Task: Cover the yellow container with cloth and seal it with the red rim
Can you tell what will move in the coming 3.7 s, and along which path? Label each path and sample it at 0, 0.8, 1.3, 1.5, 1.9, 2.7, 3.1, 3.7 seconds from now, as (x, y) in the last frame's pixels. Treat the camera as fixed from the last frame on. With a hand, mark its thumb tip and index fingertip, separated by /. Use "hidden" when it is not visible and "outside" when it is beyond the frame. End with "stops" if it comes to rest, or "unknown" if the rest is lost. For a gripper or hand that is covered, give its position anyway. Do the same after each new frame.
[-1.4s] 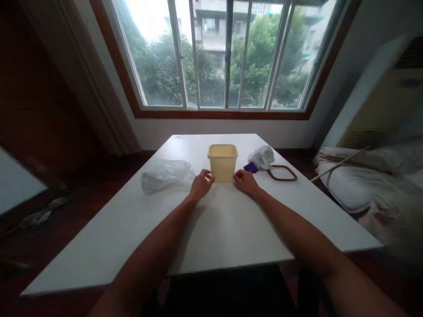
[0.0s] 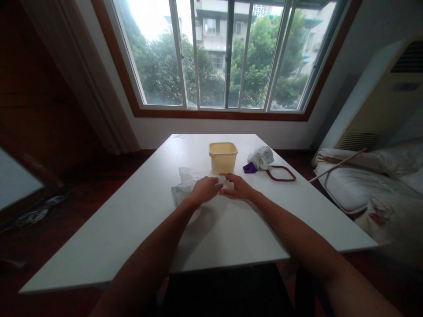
translucent white plastic bag: (193, 187) (224, 179) (218, 180) (223, 175) (224, 179) (219, 182) (217, 181) (227, 183)
left hand: (220, 185)/(217, 187) (210, 176)/(207, 176) (211, 163)/(217, 167) (222, 174)/(214, 157) (210, 175)/(212, 172) (176, 168)/(176, 160) (195, 168)/(194, 157) (232, 191)/(224, 162)
right hand: (221, 192)/(220, 179) (260, 159)/(259, 166) (227, 183)/(226, 171) (229, 177)/(230, 181) (233, 174)/(231, 171) (260, 169)/(260, 165) (239, 169)/(239, 161) (236, 169)/(236, 172)

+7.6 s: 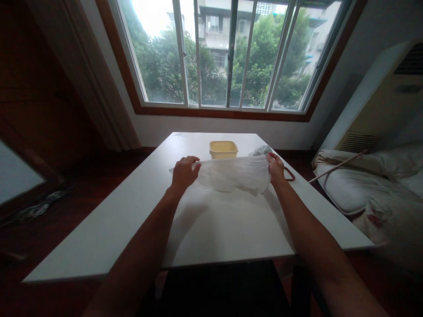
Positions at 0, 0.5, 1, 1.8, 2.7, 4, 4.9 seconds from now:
translucent white plastic bag: (230, 174) (224, 178) (233, 171) (225, 183) (234, 165) (253, 162) (252, 177)
yellow plastic container: (223, 154) (223, 154) (223, 154) (223, 154) (223, 154) (223, 166) (236, 180)
left hand: (199, 164)/(199, 161) (225, 195)/(226, 189) (199, 166)/(203, 166) (200, 194)/(198, 182) (212, 169)/(218, 169) (220, 184)/(209, 154) (230, 196)/(236, 172)
right hand: (267, 153)/(269, 153) (242, 182)/(244, 156) (264, 157)/(269, 152) (260, 177)/(251, 168) (241, 166)/(235, 155) (266, 152)/(263, 153) unknown

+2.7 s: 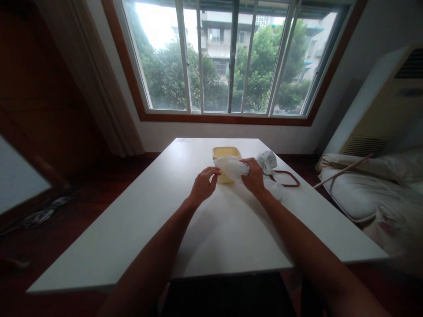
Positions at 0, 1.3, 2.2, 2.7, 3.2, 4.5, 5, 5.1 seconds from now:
translucent white plastic bag: (238, 171) (257, 168) (257, 183) (256, 193) (263, 194) (246, 173) (241, 178) (241, 178)
yellow plastic container: (226, 165) (225, 174) (239, 189) (233, 181) (239, 188) (225, 176) (228, 183) (229, 182)
left hand: (216, 175)/(222, 175) (224, 190)/(212, 160) (234, 202)/(240, 178) (229, 194)/(230, 169) (235, 201)/(239, 176) (226, 189)/(220, 163) (232, 193)/(234, 172) (233, 193)/(236, 173)
right hand: (245, 172)/(238, 161) (270, 158)/(266, 159) unknown

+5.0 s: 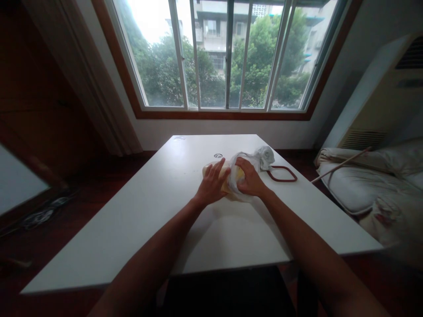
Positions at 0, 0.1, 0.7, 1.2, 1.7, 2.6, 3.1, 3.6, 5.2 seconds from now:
translucent white plastic bag: (238, 174) (238, 175) (237, 176) (225, 166) (223, 166) (220, 170) (219, 172) (220, 172) (235, 178)
yellow plastic container: (225, 180) (226, 179) (227, 176) (217, 170) (220, 175) (220, 173) (220, 173) (220, 172) (234, 178)
left hand: (230, 190)/(231, 168) (230, 190)/(232, 170) (230, 189)/(225, 165) (224, 182)/(205, 159) (216, 180)/(202, 158) (197, 171)/(199, 175) (203, 167)/(197, 152) (206, 193)/(198, 164) unknown
right hand: (233, 182)/(232, 164) (233, 182)/(232, 165) (232, 181)/(235, 156) (241, 169)/(239, 163) (247, 167)/(244, 165) (253, 168)/(246, 168) (240, 170)/(243, 157) (233, 182)/(238, 161) (246, 165)/(243, 164)

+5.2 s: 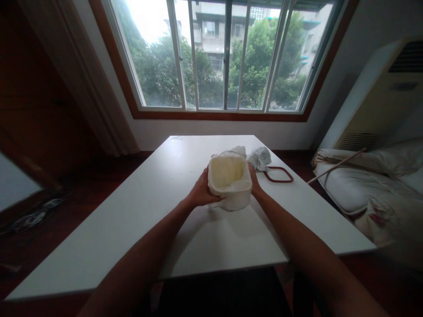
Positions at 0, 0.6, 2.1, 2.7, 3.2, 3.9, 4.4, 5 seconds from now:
translucent white plastic bag: (230, 179) (234, 179) (220, 175) (226, 179) (233, 185) (233, 182) (233, 182) (236, 186)
yellow plastic container: (229, 179) (229, 181) (218, 175) (224, 179) (230, 185) (230, 182) (230, 181) (232, 186)
right hand: (241, 165)/(238, 164) (249, 159)/(243, 158) (234, 185)/(228, 175) (234, 175)/(227, 168) unknown

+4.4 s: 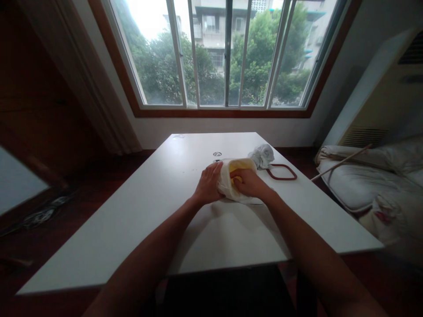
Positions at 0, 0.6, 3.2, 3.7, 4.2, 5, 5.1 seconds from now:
translucent white plastic bag: (237, 180) (239, 185) (215, 176) (219, 177) (220, 178) (223, 182) (223, 181)
yellow plastic container: (233, 180) (236, 185) (215, 174) (216, 174) (215, 174) (221, 176) (222, 176)
red square rim: (282, 172) (282, 172) (282, 172) (282, 172) (290, 168) (231, 143) (230, 144)
left hand: (226, 190)/(221, 163) (229, 193)/(226, 165) (211, 183)/(202, 161) (216, 174)/(204, 153) (217, 173)/(208, 156) (221, 174)/(210, 156) (222, 175)/(211, 154)
right hand: (235, 180)/(228, 177) (229, 194)/(222, 193) (225, 186)/(224, 173) (266, 176)/(264, 171) (281, 170)/(286, 169) (243, 163)/(239, 161) (241, 163)/(238, 161)

